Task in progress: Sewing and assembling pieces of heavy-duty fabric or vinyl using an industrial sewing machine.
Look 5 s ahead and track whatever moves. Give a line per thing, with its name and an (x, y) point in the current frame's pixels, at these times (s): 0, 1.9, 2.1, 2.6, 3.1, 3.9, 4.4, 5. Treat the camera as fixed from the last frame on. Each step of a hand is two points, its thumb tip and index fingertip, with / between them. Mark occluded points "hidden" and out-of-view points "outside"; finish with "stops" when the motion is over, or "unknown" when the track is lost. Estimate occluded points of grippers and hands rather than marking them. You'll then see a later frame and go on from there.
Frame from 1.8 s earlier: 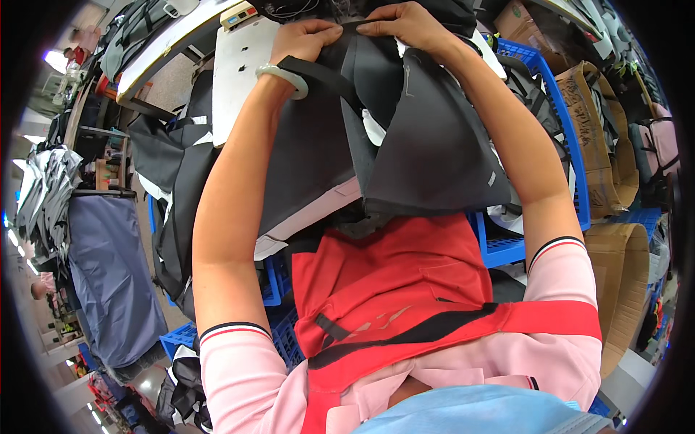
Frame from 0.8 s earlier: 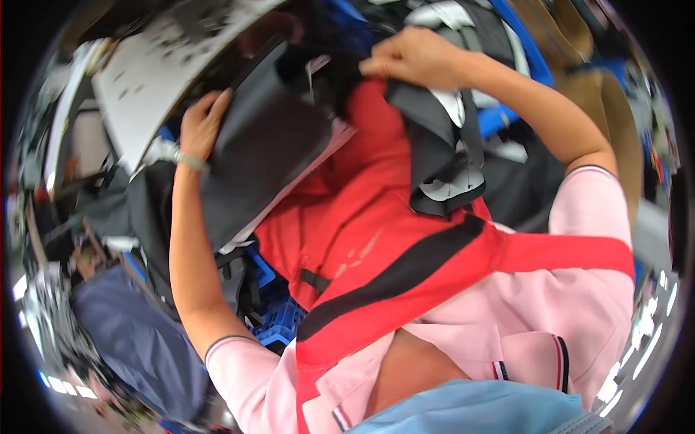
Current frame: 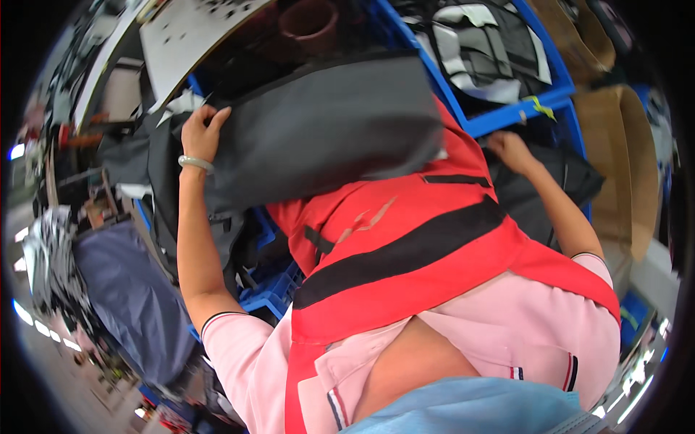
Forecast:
black vinyl bag panel with yellow zipper: (326, 130) (292, 118) (281, 98) (255, 46) (261, 27) (262, 28) (415, 52) (357, 61)
left hand: (227, 110)/(215, 119) (256, 75)/(270, 77) (250, 75)/(264, 54) outside outside outside (287, 55)/(283, 48) (327, 30)/(319, 31)
right hand: (491, 144)/(491, 145) (286, 59)/(298, 59) (278, 48)/(289, 48) outside outside outside outside (349, 36)/(340, 24)

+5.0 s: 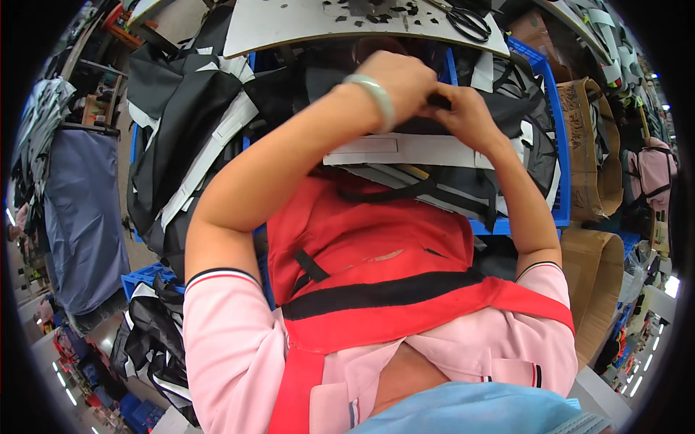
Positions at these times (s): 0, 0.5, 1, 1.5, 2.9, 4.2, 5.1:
black vinyl bag panel with yellow zipper: (424, 136) (422, 94) (419, 74) (419, 74) (394, 137) hidden hidden
left hand: (418, 96)/(411, 91) (387, 53)/(381, 57) (375, 4)/(365, 12) (373, 5)/(371, 14) (316, 159)/(316, 156) (359, 171)/(362, 171) (359, 167)/(363, 170)
right hand: (430, 111)/(429, 95) (437, 26)/(437, 30) outside outside (394, 178)/(392, 168) (433, 152)/(429, 143) (329, 99)/(331, 103)

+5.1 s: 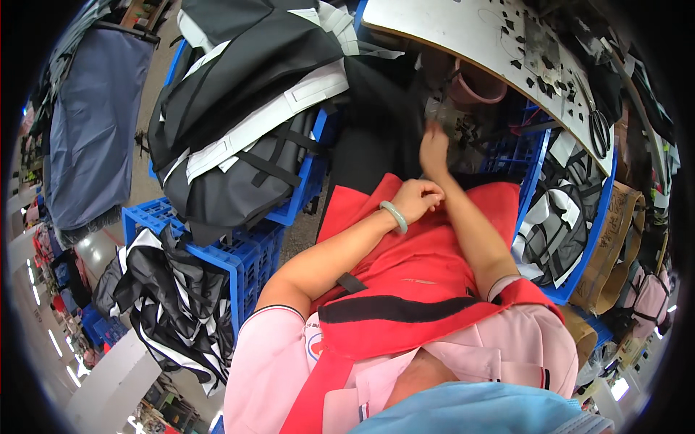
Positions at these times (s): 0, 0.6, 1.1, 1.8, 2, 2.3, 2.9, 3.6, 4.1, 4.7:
black vinyl bag panel with white strip: (250, 103) (477, 147) (579, 294) (521, 203) (518, 171) (507, 132) (496, 117) (469, 209) (450, 186) (369, 179)
left hand: (440, 204)/(442, 208) (356, 128)/(349, 119) (479, 370)/(483, 360) (584, 255)/(592, 214) (586, 182)/(576, 168) (578, 112)/(564, 107) (562, 85)/(550, 81) (470, 274)/(468, 269) (434, 270)/(430, 263) (236, 198)/(237, 202)
right hand: (434, 112)/(432, 115) (587, 300)/(596, 288) unknown

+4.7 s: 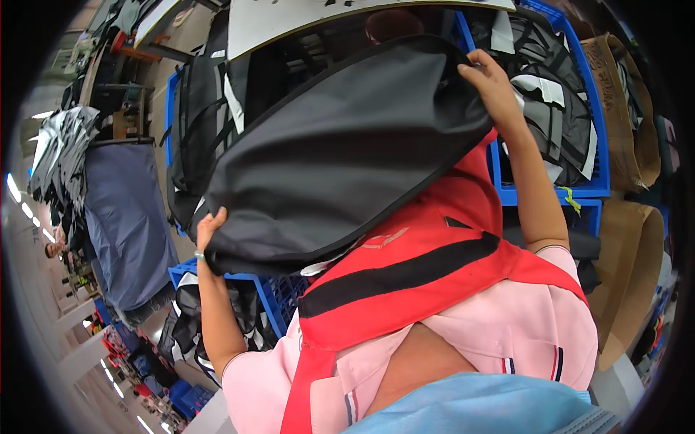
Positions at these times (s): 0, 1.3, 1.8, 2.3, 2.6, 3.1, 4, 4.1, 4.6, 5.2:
black vinyl bag panel with white strip: (342, 163) (323, 147) (346, 107) (347, 101) (348, 99) (346, 96) (368, 167) (360, 170) (368, 139) (423, 187)
left hand: (222, 208)/(227, 212) (350, 31)/(355, 30) outside outside outside outside (357, 105)/(353, 81) (302, 133)/(299, 111) (262, 226)/(257, 213) (264, 253)/(265, 242)
right hand: (462, 69)/(464, 66) (383, 42)/(373, 40) outside outside outside outside (441, 188)/(432, 159) (436, 181)/(425, 155) (413, 168)/(398, 133) (569, 182)/(554, 158)

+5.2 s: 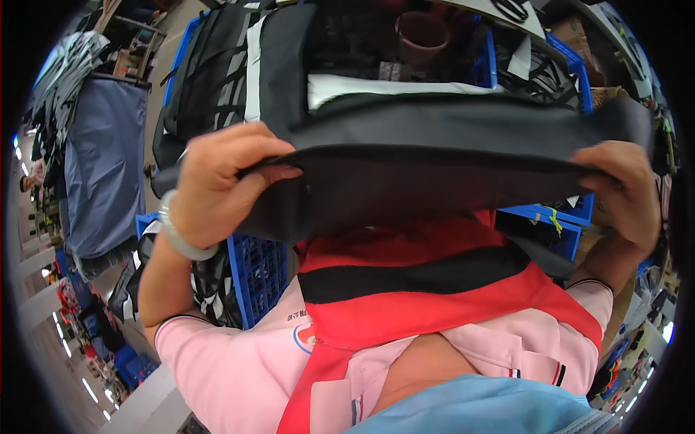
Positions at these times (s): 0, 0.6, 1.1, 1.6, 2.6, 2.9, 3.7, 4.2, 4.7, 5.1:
black vinyl bag panel with white strip: (434, 163) (485, 116) (483, 73) (486, 56) (489, 241) (507, 291) hidden hidden hidden hidden
black vinyl bag panel with yellow zipper: (266, 71) (361, 86) (367, 51) (367, 46) (356, 108) (354, 103) (334, 108) (322, 131) (391, 68) (411, 35)
black vinyl bag panel with white strip: hidden (227, 29) (227, 29) (227, 29) (227, 29) (227, 29) (227, 29) (227, 29) (287, 77) (303, 88)
left hand: (281, 170)/(289, 155) (430, 9)/(425, 11) outside outside (353, 67)/(341, 57) (345, 65)/(330, 52) (295, 123)/(282, 113) (366, 111)/(345, 88) outside outside
right hand: (579, 166)/(570, 142) (460, 19)/(460, 22) outside outside (515, 292)/(517, 296) (459, 329)/(459, 330) (412, 149)/(390, 124) (372, 120)/(362, 100) (430, 12)/(417, 10) outside

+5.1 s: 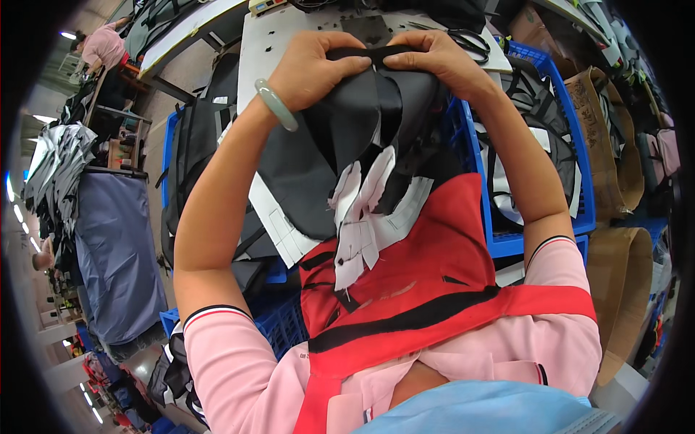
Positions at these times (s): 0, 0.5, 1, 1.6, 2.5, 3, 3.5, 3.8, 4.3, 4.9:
black vinyl bag panel with yellow zipper: (375, 130) (378, 109) (385, 102) (379, 103) (529, 203) (470, 195) (436, 182) (434, 194) (458, 140) (437, 194)
black vinyl bag panel with white strip: (288, 195) (305, 179) (303, 183) (297, 186) (278, 202) (278, 202) (278, 202) (278, 202) (289, 203) (315, 220)
left hand: (364, 64)/(362, 58) (365, 28)/(359, 24) (365, 17)/(361, 13) (352, 5)/(350, 6) (368, 186)/(371, 183) (376, 207)/(373, 199) (367, 204)/(364, 199) (366, 221)/(364, 213) (354, 116)/(358, 106) (359, 147)/(367, 135)
right hand: (389, 63)/(383, 59) (384, 27)/(378, 23) (388, 19)/(381, 14) (415, 1)/outside (648, 166)/(645, 156) (573, 145)/(577, 126) (416, 130)/(425, 122) (411, 152)/(421, 165) (505, 136)/(492, 91) (384, 95)/(378, 79)

